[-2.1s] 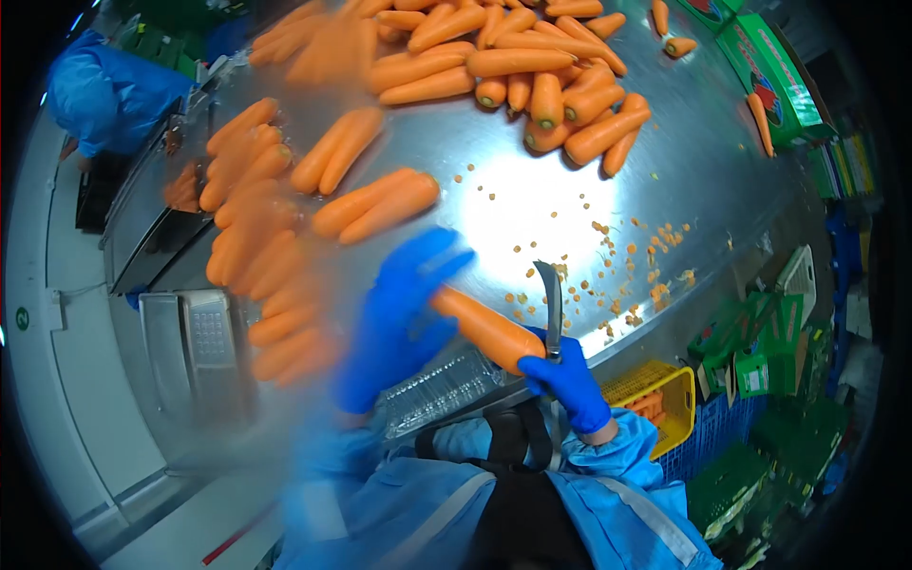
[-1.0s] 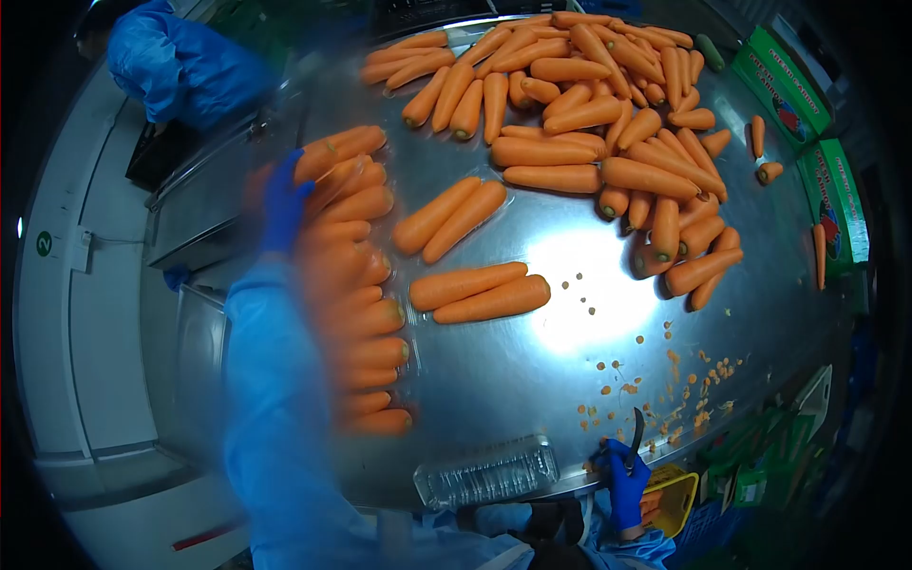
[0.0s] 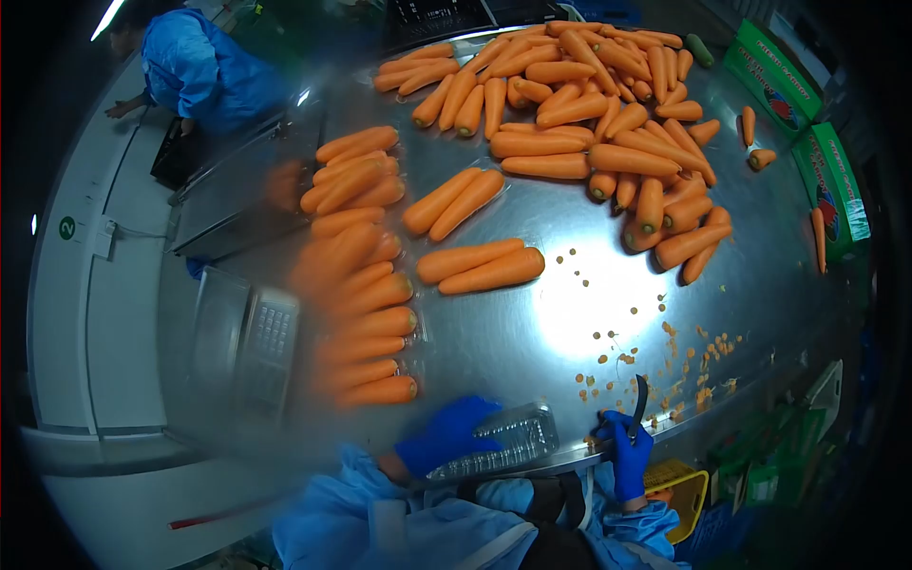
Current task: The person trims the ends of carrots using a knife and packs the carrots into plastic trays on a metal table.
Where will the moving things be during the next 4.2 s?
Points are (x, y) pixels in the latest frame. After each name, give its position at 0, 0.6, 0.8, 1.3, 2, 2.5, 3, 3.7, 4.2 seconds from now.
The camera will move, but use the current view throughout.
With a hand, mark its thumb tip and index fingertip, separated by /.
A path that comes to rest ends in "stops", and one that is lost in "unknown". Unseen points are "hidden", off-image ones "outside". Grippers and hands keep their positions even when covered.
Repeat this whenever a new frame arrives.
curved knife: (638, 406) (641, 407) (641, 407) (642, 407) (644, 406) (644, 408) (642, 409) (639, 404) (696, 502)
clear plastic tray: (487, 440) (493, 431) (495, 436) (498, 427) (491, 401) (492, 346) stops
long orange carrot: (467, 258) (467, 258) (467, 258) (467, 258) (467, 258) (467, 258) (474, 256) (496, 326) (679, 493)
left hand: (496, 443)/(499, 408) (486, 429)/(487, 411) (486, 433)/(486, 418) (482, 433)/(485, 421) (459, 415)/(463, 397) (489, 335)/(495, 317) (438, 274)/(444, 244) (454, 375)/(475, 350) (625, 487)/(646, 464)
right hand: (615, 422)/(608, 417) (619, 424)/(613, 418) (619, 425)/(612, 418) (618, 424)/(612, 417) (619, 424)/(614, 416) (619, 424)/(613, 418) (621, 422)/(614, 416) (609, 427)/(608, 412) (682, 514)/(669, 487)

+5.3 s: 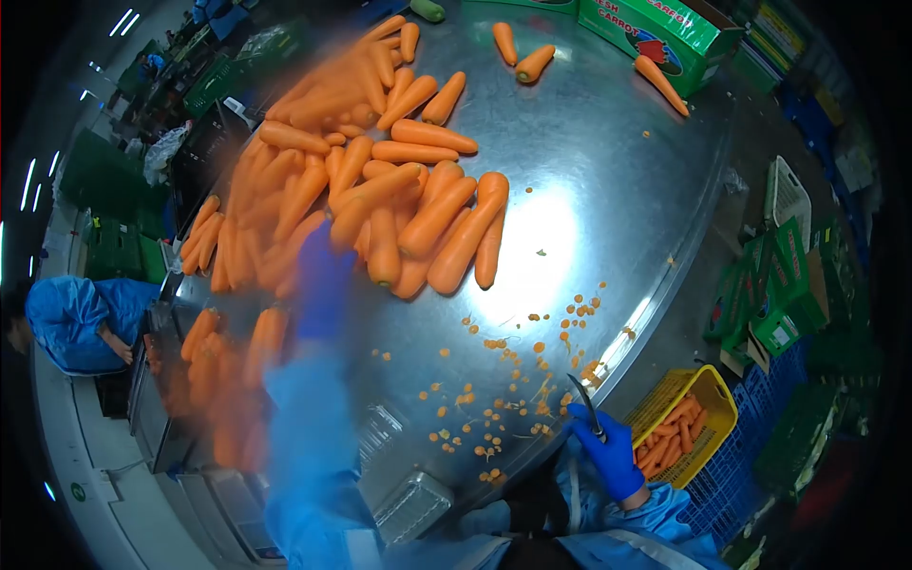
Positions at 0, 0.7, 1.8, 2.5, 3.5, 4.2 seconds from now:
curved knife: (587, 406) (462, 489) (489, 435) (505, 438) (506, 434) (499, 439)
plump orange carrot: hidden (434, 487) (322, 455) (314, 379) (285, 363) (286, 366)
clear plastic tray with a carrot: (316, 394) (316, 394) (316, 394) (327, 387) (303, 359) (303, 367)
left hand: (356, 260)/(332, 224) (424, 523)/(432, 478) (298, 476)/(308, 447) (323, 408)/(290, 383) (326, 397)/(289, 374) (364, 456)/(350, 438)
right hand: (575, 428)/(574, 413) (489, 497)/(488, 481) (488, 460)/(487, 454) (493, 457)/(488, 455) (496, 456)/(491, 454) (492, 462)/(489, 456)

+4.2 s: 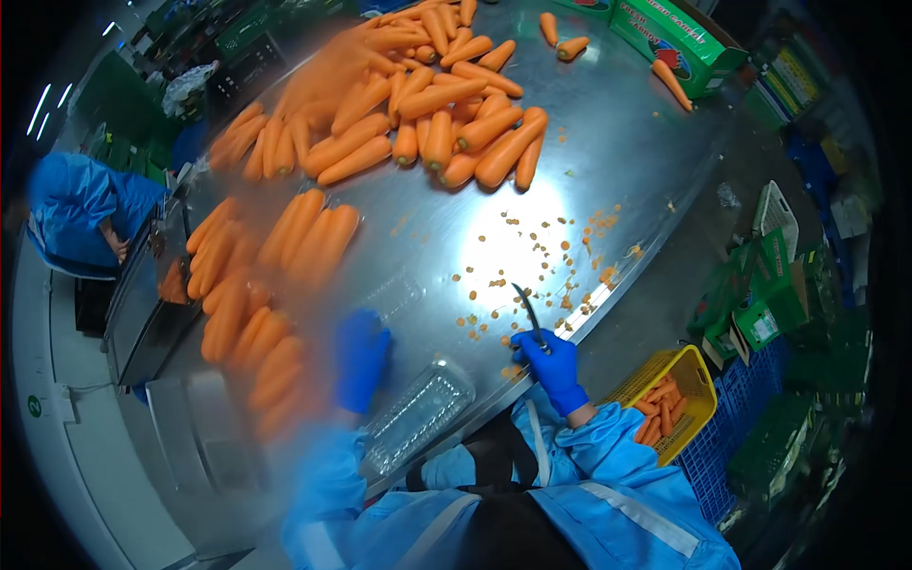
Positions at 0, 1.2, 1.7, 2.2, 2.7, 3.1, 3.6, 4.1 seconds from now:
curved knife: (532, 316) (543, 164) (583, 193) (434, 273) (423, 323) (498, 319) (493, 326) (495, 326)
tapered orange carrot: (463, 167) (467, 195) (427, 287) (379, 337) (207, 469) (197, 480) (199, 485) (190, 491)
large orange carrot: (510, 151) (532, 144) (544, 175) (380, 273) (193, 448) (181, 462) (195, 465) (194, 465)
left hand: (387, 335)/(374, 314) (477, 189)/(451, 167) (431, 270)/(442, 257) (375, 348)/(381, 319) (201, 464)/(200, 452) (189, 462)/(193, 460) (193, 473)/(192, 471) (189, 482)/(184, 480)
right hand: (524, 339)/(518, 338) (531, 186)/(555, 166) (561, 205)/(556, 193) (433, 327)/(421, 273) (425, 369)/(419, 354) (493, 361)/(489, 352) (484, 371)/(482, 359) (488, 370)/(485, 359)

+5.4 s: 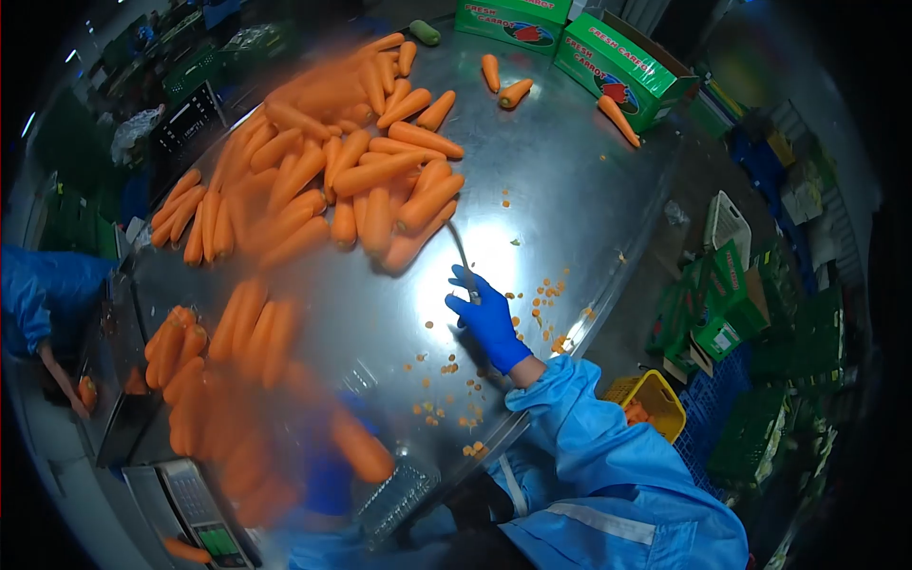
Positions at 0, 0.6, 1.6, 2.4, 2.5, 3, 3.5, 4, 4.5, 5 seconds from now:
curved knife: (463, 261) (411, 213) (494, 418) (560, 437) (547, 419) (476, 321) (413, 234) (442, 280) (480, 339) (515, 401)
tapered orange carrot: (343, 426) (393, 396) (405, 419) (470, 430) (460, 437) (442, 424) (408, 393) (396, 394) (418, 386) (440, 398)
stout orange carrot: (430, 202) (424, 190) (405, 444) (536, 425) (592, 408) hidden hidden hidden hidden hidden
slender orange carrot: (419, 237) (419, 237) (419, 237) (419, 237) (419, 237) (419, 237) (418, 236) (459, 261) (452, 349) (432, 427)
left hand: (316, 404)/(343, 400) (372, 376)/(395, 372) (429, 445)/(409, 411) (441, 407)/(462, 400) (448, 413)/(461, 406) (438, 405)/(450, 398) (403, 373)/(413, 369) (387, 375)/(399, 370) (401, 365)/(407, 356) (467, 436)/(436, 390)
right hand: (450, 297)/(455, 269) (426, 231)/(422, 192) (504, 434)/(505, 424) (552, 451)/(536, 429) (608, 426)/(584, 420) (614, 390)/(610, 382) (405, 252)/(421, 212) (445, 266)/(488, 234) (463, 383)/(461, 320) (515, 426)/(510, 403)

